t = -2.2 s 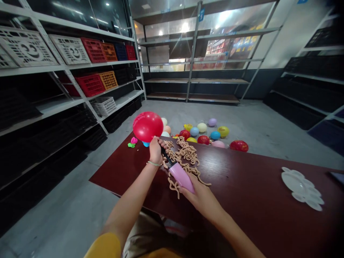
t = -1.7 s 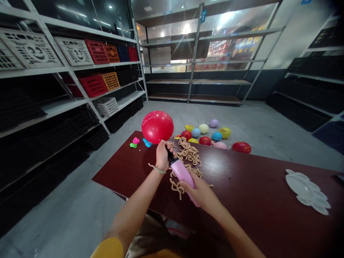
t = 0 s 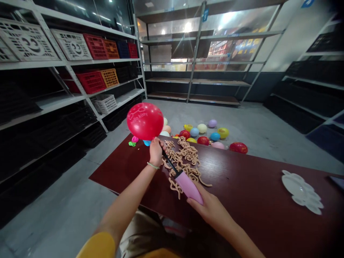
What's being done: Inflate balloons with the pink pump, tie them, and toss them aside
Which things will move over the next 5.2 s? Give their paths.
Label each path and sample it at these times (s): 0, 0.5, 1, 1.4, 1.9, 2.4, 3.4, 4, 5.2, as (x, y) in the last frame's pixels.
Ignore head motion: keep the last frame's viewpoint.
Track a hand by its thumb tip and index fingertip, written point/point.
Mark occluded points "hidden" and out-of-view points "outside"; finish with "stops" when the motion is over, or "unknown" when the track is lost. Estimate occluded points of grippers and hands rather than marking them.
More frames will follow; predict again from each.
red Hello Kitty balloon: (145, 121) (153, 124) (132, 123) (161, 122) (140, 122) (143, 123) (135, 128) (142, 116) (157, 118)
pink hand pump: (186, 183) (181, 176) (189, 189) (180, 177) (182, 179) (190, 189) (187, 181) (201, 184) (185, 156)
left hand: (158, 136)/(160, 141) (165, 140)/(166, 147) (155, 134)/(156, 139) (163, 140)/(165, 146) (160, 137)/(161, 143) (159, 136)/(160, 139) (161, 135)/(162, 140) (156, 135)/(158, 139) (165, 143)/(165, 146)
right hand: (190, 199)/(189, 180) (182, 185)/(182, 171) (193, 202)/(190, 183) (182, 189)/(182, 171) (183, 191)/(184, 174) (194, 204)/(192, 183) (189, 192)/(189, 176) (205, 195)/(204, 177) (198, 155)/(196, 143)

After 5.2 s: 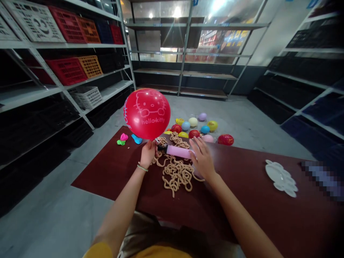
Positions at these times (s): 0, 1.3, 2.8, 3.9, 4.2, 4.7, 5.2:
red Hello Kitty balloon: (147, 113) (221, 140) (162, 126) (187, 133) (194, 137) (205, 138) (201, 134)
short tan string: hidden hidden hidden (191, 137) (169, 112) (172, 143) (177, 144)
left hand: (157, 140)/(157, 144) (187, 150)/(182, 159) (157, 145)/(156, 147) (168, 143)/(168, 144) (172, 145)/(171, 145) (172, 144)/(172, 145) (178, 142)/(177, 143)
right hand: (191, 152)/(189, 139) (192, 150)/(185, 145) (184, 163)/(183, 164) (196, 120)/(194, 122) (174, 91)/(171, 92) (175, 134)/(172, 134) (182, 135)/(181, 137)

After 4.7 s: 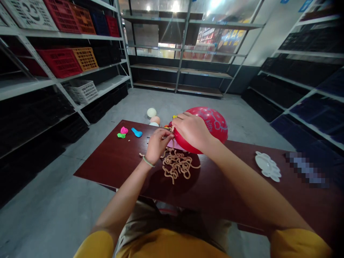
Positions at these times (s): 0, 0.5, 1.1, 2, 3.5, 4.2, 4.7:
red Hello Kitty balloon: (203, 129) (200, 125) (187, 113) (196, 121) (215, 139) (212, 139) (207, 134)
short tan string: (173, 133) (178, 134) (180, 133) (185, 133) (187, 140) (187, 137) (187, 141)
left hand: (172, 135)/(172, 136) (178, 133)/(177, 134) (178, 131)/(176, 133) (180, 132)/(179, 132) (196, 146)/(191, 157) (185, 139)/(187, 147) (182, 139)/(183, 142)
right hand: (176, 124)/(173, 125) (183, 125)/(182, 128) (183, 140)/(183, 140) (192, 138)/(192, 141) (181, 132)/(191, 139) (200, 137)/(192, 138) (198, 143)/(194, 143)

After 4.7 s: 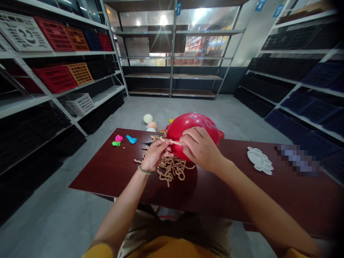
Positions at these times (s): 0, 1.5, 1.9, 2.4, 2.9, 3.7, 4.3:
red Hello Kitty balloon: (192, 134) (190, 130) (185, 123) (176, 123) (170, 126) (172, 126) (180, 131)
short tan string: (174, 143) (168, 137) (169, 136) (172, 142) (171, 145) (171, 144) (179, 154)
left hand: (170, 141)/(172, 144) (170, 138)/(170, 140) (170, 137)/(170, 138) (171, 141)/(171, 142) (170, 146)/(172, 146) (168, 143)/(168, 145) (181, 154)/(179, 157)
right hand: (184, 144)/(181, 144) (175, 139)/(176, 140) (179, 137)/(177, 136) (176, 141)/(175, 141) (179, 146)/(177, 147) (181, 147)/(181, 141) (194, 140)/(208, 129)

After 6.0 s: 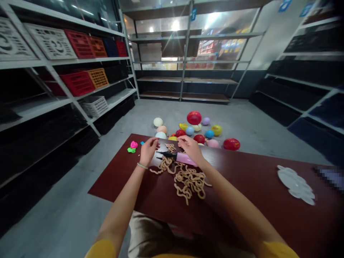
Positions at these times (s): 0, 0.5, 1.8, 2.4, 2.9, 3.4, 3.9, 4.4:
pink hand pump: (185, 158) (185, 158) (185, 158) (185, 158) (185, 158) (184, 159) (186, 166) (187, 167)
blue balloon: (142, 143) (144, 145) (191, 162) (188, 163) (173, 155) (155, 147) (145, 149) (146, 148)
left hand: (157, 140)/(159, 139) (132, 149)/(134, 149) (189, 163)/(188, 162) (187, 160)/(195, 169) (176, 154)/(178, 152) (164, 149)/(160, 144) (153, 148)/(149, 145) (154, 147)/(149, 144)
right hand: (179, 140)/(176, 139) (141, 143)/(142, 141) (199, 157)/(199, 155) (194, 167)/(191, 166) (192, 168)/(186, 163) (191, 164)/(186, 153) (193, 173)/(187, 163) (192, 173)/(187, 163)

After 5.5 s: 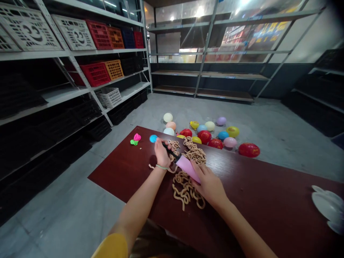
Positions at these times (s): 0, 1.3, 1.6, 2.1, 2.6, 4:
blue balloon: (154, 139) (132, 135) (155, 134) (132, 134) (150, 131) (152, 129)
left hand: (159, 137)/(162, 142) (143, 134)/(146, 140) (164, 140)/(167, 145) (144, 135)/(147, 140) (160, 137)/(163, 143) (165, 138)/(168, 144)

